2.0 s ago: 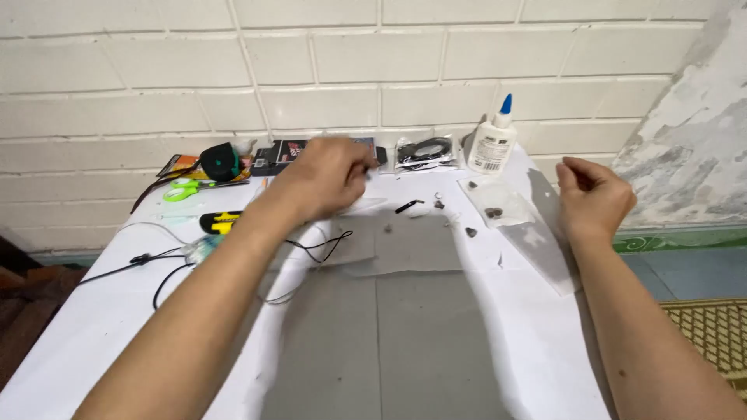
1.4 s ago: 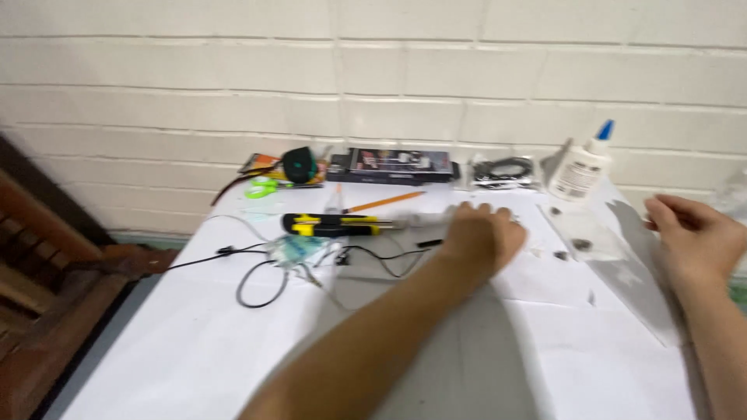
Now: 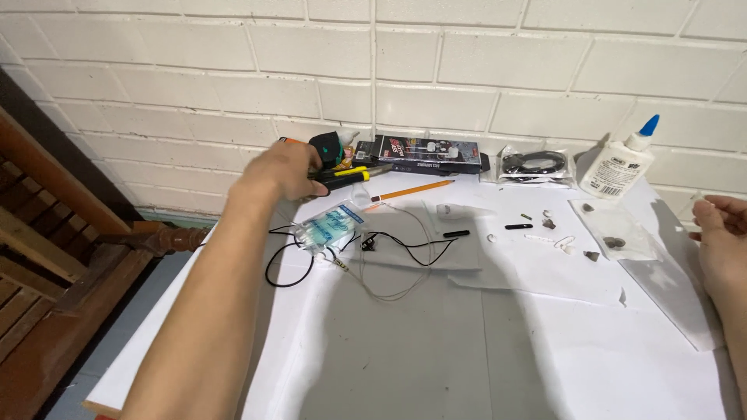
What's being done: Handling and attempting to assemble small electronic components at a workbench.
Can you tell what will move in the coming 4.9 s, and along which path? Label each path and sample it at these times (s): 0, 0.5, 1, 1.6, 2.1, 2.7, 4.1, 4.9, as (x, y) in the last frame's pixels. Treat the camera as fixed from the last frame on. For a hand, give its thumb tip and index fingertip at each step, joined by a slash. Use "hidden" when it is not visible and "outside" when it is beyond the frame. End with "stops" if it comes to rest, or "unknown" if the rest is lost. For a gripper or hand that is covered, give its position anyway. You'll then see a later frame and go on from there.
clear and blue cotton swab packet: (328, 226) (340, 227) (347, 196) (410, 196) (409, 173) (498, 230) (529, 250) (520, 261)
green-stemmed cotton swab: hidden hidden hidden hidden hidden hidden (468, 221) (499, 233)
black earbud with thin wire: (406, 247) (406, 247) (406, 247) (406, 247) (413, 248) hidden hidden (385, 241)
left hand: (319, 196)/(314, 169) (321, 235)/(305, 224) (327, 205)/(320, 187) (387, 192)/(384, 184) (380, 163)/(376, 137) (479, 206)/(473, 188) (456, 201)/(449, 206) (493, 236)/(492, 228)
right hand: (707, 204)/(709, 199) (705, 208)/(703, 208) (728, 211)/(720, 216) (683, 219)/(685, 220) (691, 218)/(686, 222) (507, 222)/(503, 224) (524, 249)/(525, 241) (518, 248)/(525, 229)

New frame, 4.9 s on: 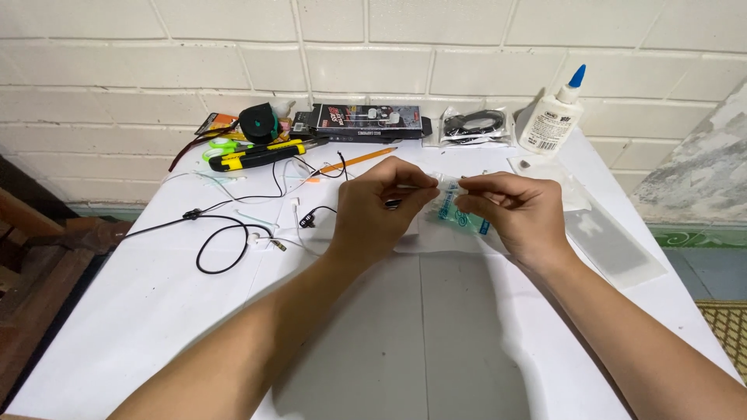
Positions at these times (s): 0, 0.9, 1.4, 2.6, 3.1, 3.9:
green-stemmed cotton swab: (435, 187) (443, 193) (447, 198) (452, 201) (442, 193) (439, 202)
small white earbud shell: (456, 184) (457, 190) (457, 194) (467, 195) (459, 204) hidden
left hand: (430, 191)/(427, 182) (436, 195)/(439, 189) (441, 201)/(447, 194) (439, 202)/(453, 193) (445, 200)/(450, 192) (450, 208)/(449, 201)
right hand: (459, 202)/(464, 181) (452, 205)/(461, 186) (458, 209)/(468, 190) (468, 210)/(477, 186) (455, 217)/(462, 195) (455, 218)/(459, 202)

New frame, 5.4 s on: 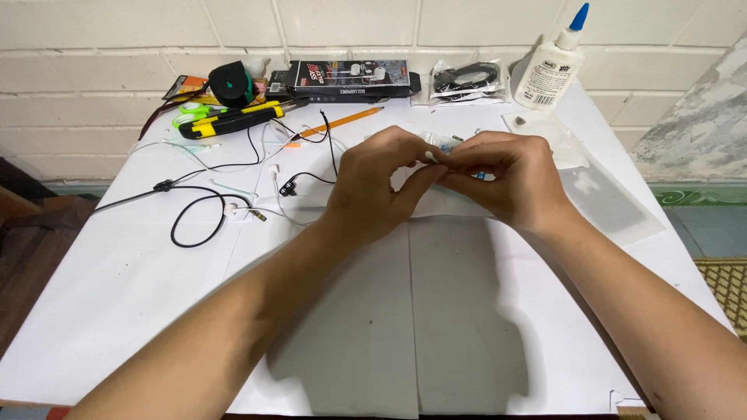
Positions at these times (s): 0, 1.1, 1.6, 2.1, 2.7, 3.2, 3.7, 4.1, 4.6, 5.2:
green-stemmed cotton swab: (434, 160) (445, 148) (439, 149) (440, 152) (440, 157) (440, 159) (442, 158) (441, 157) (443, 155) (441, 149)
left hand: (435, 165)/(440, 158) (424, 165)/(439, 141) (419, 155)/(439, 142) (423, 158)/(440, 146) (431, 165)/(439, 154) (432, 165)/(441, 158) (432, 166)/(443, 157) (429, 160)/(442, 154) stops
right hand: (441, 178)/(440, 164) (469, 149)/(466, 124) (467, 150)/(463, 134) (463, 150)/(461, 140) (455, 159)/(455, 144) (455, 157)/(454, 138) (453, 158)/(451, 146) (454, 153)/(451, 141) (463, 146)/(458, 137) (465, 141)/(458, 133)

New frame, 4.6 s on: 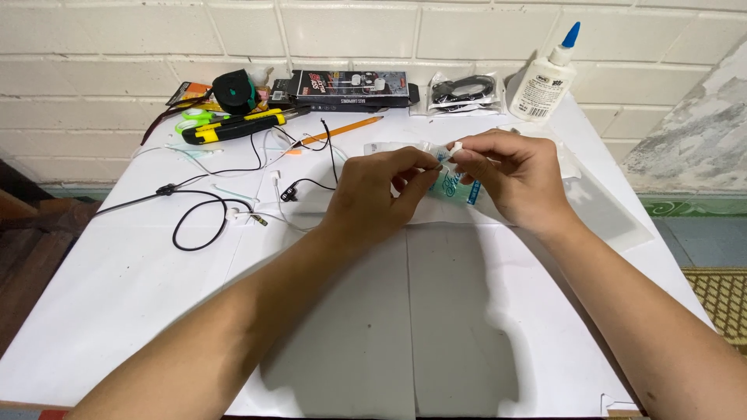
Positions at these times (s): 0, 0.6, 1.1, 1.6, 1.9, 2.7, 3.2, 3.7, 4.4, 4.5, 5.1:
right hand: (459, 156)/(455, 147) (461, 151)/(455, 143) (465, 157)/(469, 129) (468, 156)/(472, 124) (469, 152)/(476, 118) (469, 153)/(474, 123) (468, 152)/(473, 121) (468, 152)/(473, 117) (470, 158)/(478, 107) (467, 161)/(476, 110) (468, 158)/(471, 119)

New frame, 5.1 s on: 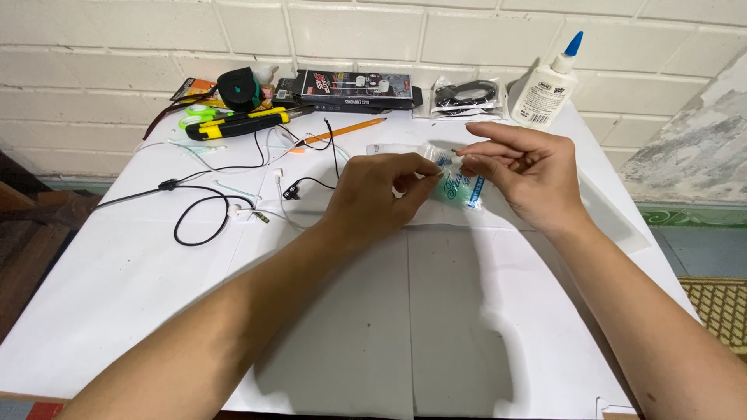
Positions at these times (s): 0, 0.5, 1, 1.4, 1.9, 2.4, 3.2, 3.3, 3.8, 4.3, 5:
green-stemmed cotton swab: (442, 170) (438, 167) (440, 170) (436, 168) (440, 171) (437, 173) (436, 178) (436, 179) (437, 178) (431, 180) (430, 183)
small white earbud shell: (456, 161) (453, 159) (453, 161) (452, 160) (453, 163) (452, 165) (448, 167) (448, 169) (448, 171) stops
left hand: (428, 175)/(438, 169) (425, 172)/(433, 168) (428, 177)/(434, 172) (424, 172)/(432, 166) (426, 178)/(433, 172) (431, 175)/(436, 179) (430, 176)/(437, 184) (428, 176)/(437, 183) (428, 178)/(444, 177) (424, 179)/(440, 183) (421, 181)/(436, 183)
right hand: (471, 161)/(475, 123) (468, 162)/(473, 121) (467, 162)/(472, 122) (467, 162)/(470, 124) (466, 161)/(468, 125) (462, 160)/(462, 124) (449, 178)/(449, 158) (450, 176)/(454, 160) (459, 172)/(452, 166) stops

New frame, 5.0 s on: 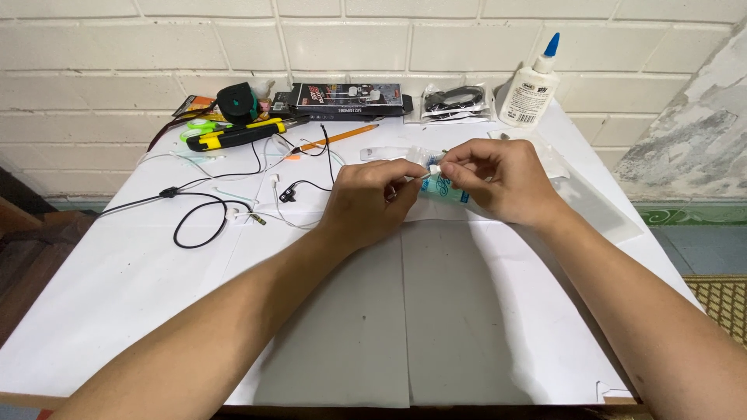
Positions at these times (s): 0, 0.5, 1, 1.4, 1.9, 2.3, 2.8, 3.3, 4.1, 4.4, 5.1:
green-stemmed cotton swab: (420, 177) (422, 178) (421, 180) (423, 182) (419, 181) (419, 178) (415, 173) (430, 163) (428, 176) (431, 173) (440, 166)
left hand: (412, 176)/(426, 177) (413, 177)/(427, 179) (414, 178)/(427, 180) (415, 180)/(429, 182) (415, 180)/(425, 182) (411, 177)/(426, 180) (409, 175)/(420, 176) (419, 169)/(418, 168) (421, 183)/(422, 181) (421, 181)/(425, 183) (433, 181)/(438, 152)
right hand: (447, 171)/(443, 165) (447, 172)/(443, 169) (449, 171)/(447, 170) (452, 168)/(451, 167) (450, 168)/(450, 169) (449, 171)/(451, 172) (453, 169)/(450, 167) (462, 153)/(462, 155) (439, 170)/(435, 160) (440, 164)/(444, 157) (456, 156)/(453, 148)

